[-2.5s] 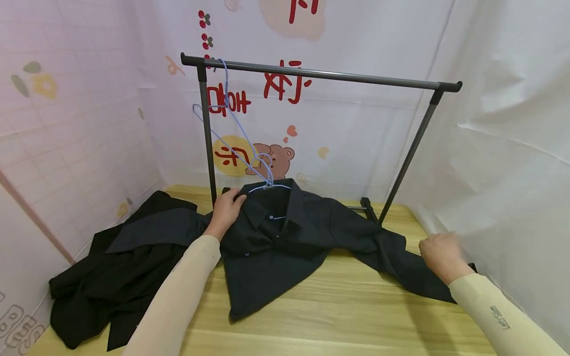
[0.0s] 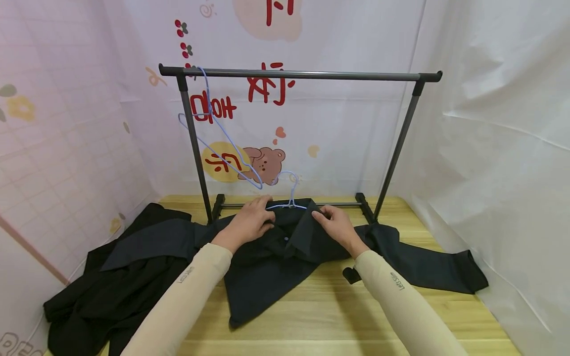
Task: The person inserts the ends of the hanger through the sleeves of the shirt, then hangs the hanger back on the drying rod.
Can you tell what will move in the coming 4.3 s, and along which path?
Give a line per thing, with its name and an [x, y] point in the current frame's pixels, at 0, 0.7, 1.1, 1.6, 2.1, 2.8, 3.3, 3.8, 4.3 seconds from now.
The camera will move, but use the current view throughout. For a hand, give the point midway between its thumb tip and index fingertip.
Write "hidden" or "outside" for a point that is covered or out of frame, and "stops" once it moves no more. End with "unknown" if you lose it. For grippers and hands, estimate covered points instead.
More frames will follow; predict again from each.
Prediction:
dark gray button-up shirt: [278, 257] [278, 255] [278, 254] [278, 254] [278, 254] [278, 254] [279, 254] [282, 248] [286, 238]
light blue wire hanger: [291, 204] [292, 201] [294, 200] [299, 200] [293, 201] [290, 199] [291, 200] [307, 197] [336, 191]
left hand: [275, 224] [270, 203] [274, 200] [270, 200] [267, 207] [262, 207] [265, 208] [249, 203] [221, 216]
right hand: [317, 217] [305, 223] [307, 208] [309, 214] [313, 215] [317, 219] [316, 217] [330, 216] [355, 216]

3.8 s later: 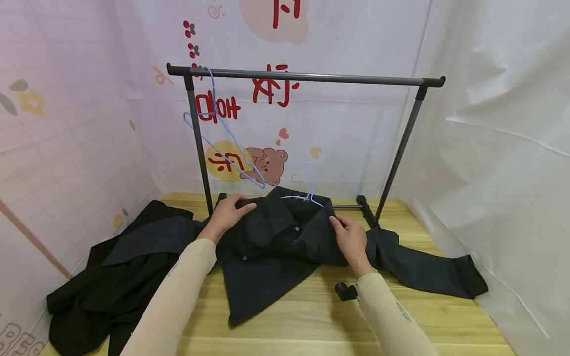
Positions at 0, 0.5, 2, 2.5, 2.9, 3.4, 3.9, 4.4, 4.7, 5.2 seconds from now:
dark gray button-up shirt: [283, 247] [287, 238] [308, 222] [310, 222] [309, 225] stops
light blue wire hanger: [309, 198] [338, 192] [390, 182] [398, 183] [394, 186] [394, 186] [397, 189] [394, 187] [392, 187] [395, 193]
left hand: [252, 202] [224, 214] [155, 207] [181, 195] [223, 227] [238, 231] [236, 216] [219, 218] [220, 223] [215, 215]
right hand: [332, 217] [356, 217] [398, 213] [400, 215] [396, 220] [395, 219] [398, 221] [396, 218] [395, 219] [398, 223]

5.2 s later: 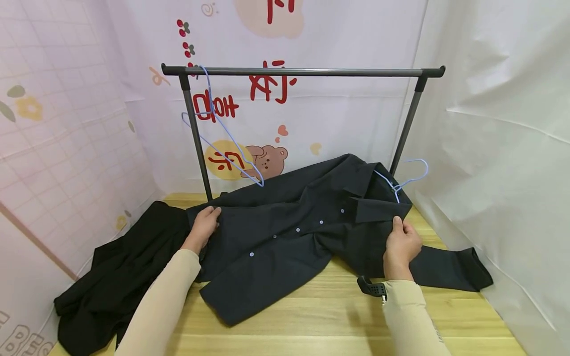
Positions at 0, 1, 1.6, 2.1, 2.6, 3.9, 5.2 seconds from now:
light blue wire hanger: [396, 188] [396, 194] [400, 196] [396, 194] [398, 197] [398, 199] [378, 171]
left hand: [216, 214] [218, 235] [197, 197] [201, 214] [195, 210] [218, 263] [288, 256]
right hand: [399, 218] [396, 225] [402, 226] [399, 226] [399, 228] [398, 229] [382, 202]

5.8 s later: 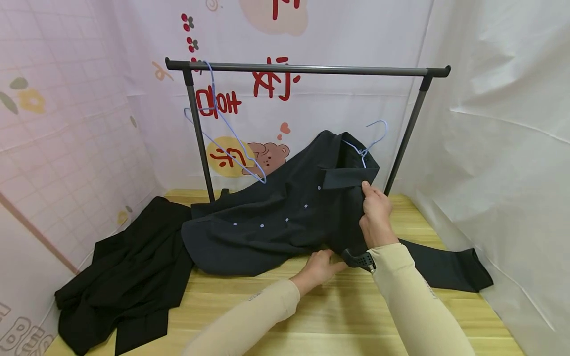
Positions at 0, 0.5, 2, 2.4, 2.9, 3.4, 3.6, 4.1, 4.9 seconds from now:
dark gray button-up shirt: [305, 210] [305, 209] [307, 223] [307, 221] [308, 226] [307, 225] [308, 223] [309, 223] [312, 227]
light blue wire hanger: [364, 152] [362, 152] [379, 177] [383, 180] [381, 178] [384, 178] [385, 177] [392, 179] [391, 174]
left hand: [341, 262] [347, 255] [308, 268] [271, 222] [266, 257] [266, 275] [250, 243] [240, 233] [212, 216]
right hand: [365, 183] [363, 181] [375, 198] [379, 201] [376, 200] [379, 201] [378, 201] [383, 201] [385, 201]

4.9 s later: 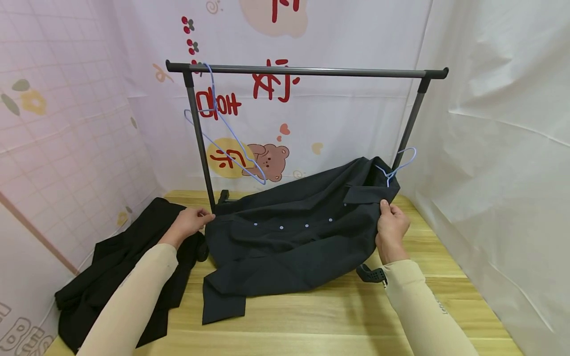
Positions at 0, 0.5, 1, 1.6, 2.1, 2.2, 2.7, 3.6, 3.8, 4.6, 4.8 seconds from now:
dark gray button-up shirt: [312, 227] [312, 228] [316, 225] [340, 217] [367, 199] [373, 195] [388, 192] [379, 209] [377, 209] [381, 205] [381, 205]
light blue wire hanger: [390, 175] [387, 173] [380, 162] [399, 136] [423, 99] [428, 91] [431, 79] [409, 111] stops
left hand: [211, 217] [203, 174] stops
right hand: [384, 202] [382, 201] [385, 195] [419, 165] [455, 125] [462, 116] [470, 97] [433, 127] [431, 130] [369, 167] [349, 185]

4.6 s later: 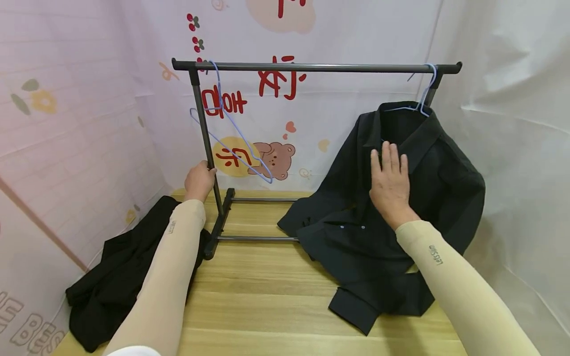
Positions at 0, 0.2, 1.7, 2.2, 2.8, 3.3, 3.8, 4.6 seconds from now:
black garment: [126, 268] [126, 268] hidden hidden [191, 241] [259, 238] [278, 250] [279, 247]
right hand: [378, 166] [357, 184] [264, 244] [259, 247] [258, 239] [287, 220] [323, 233] [314, 207]

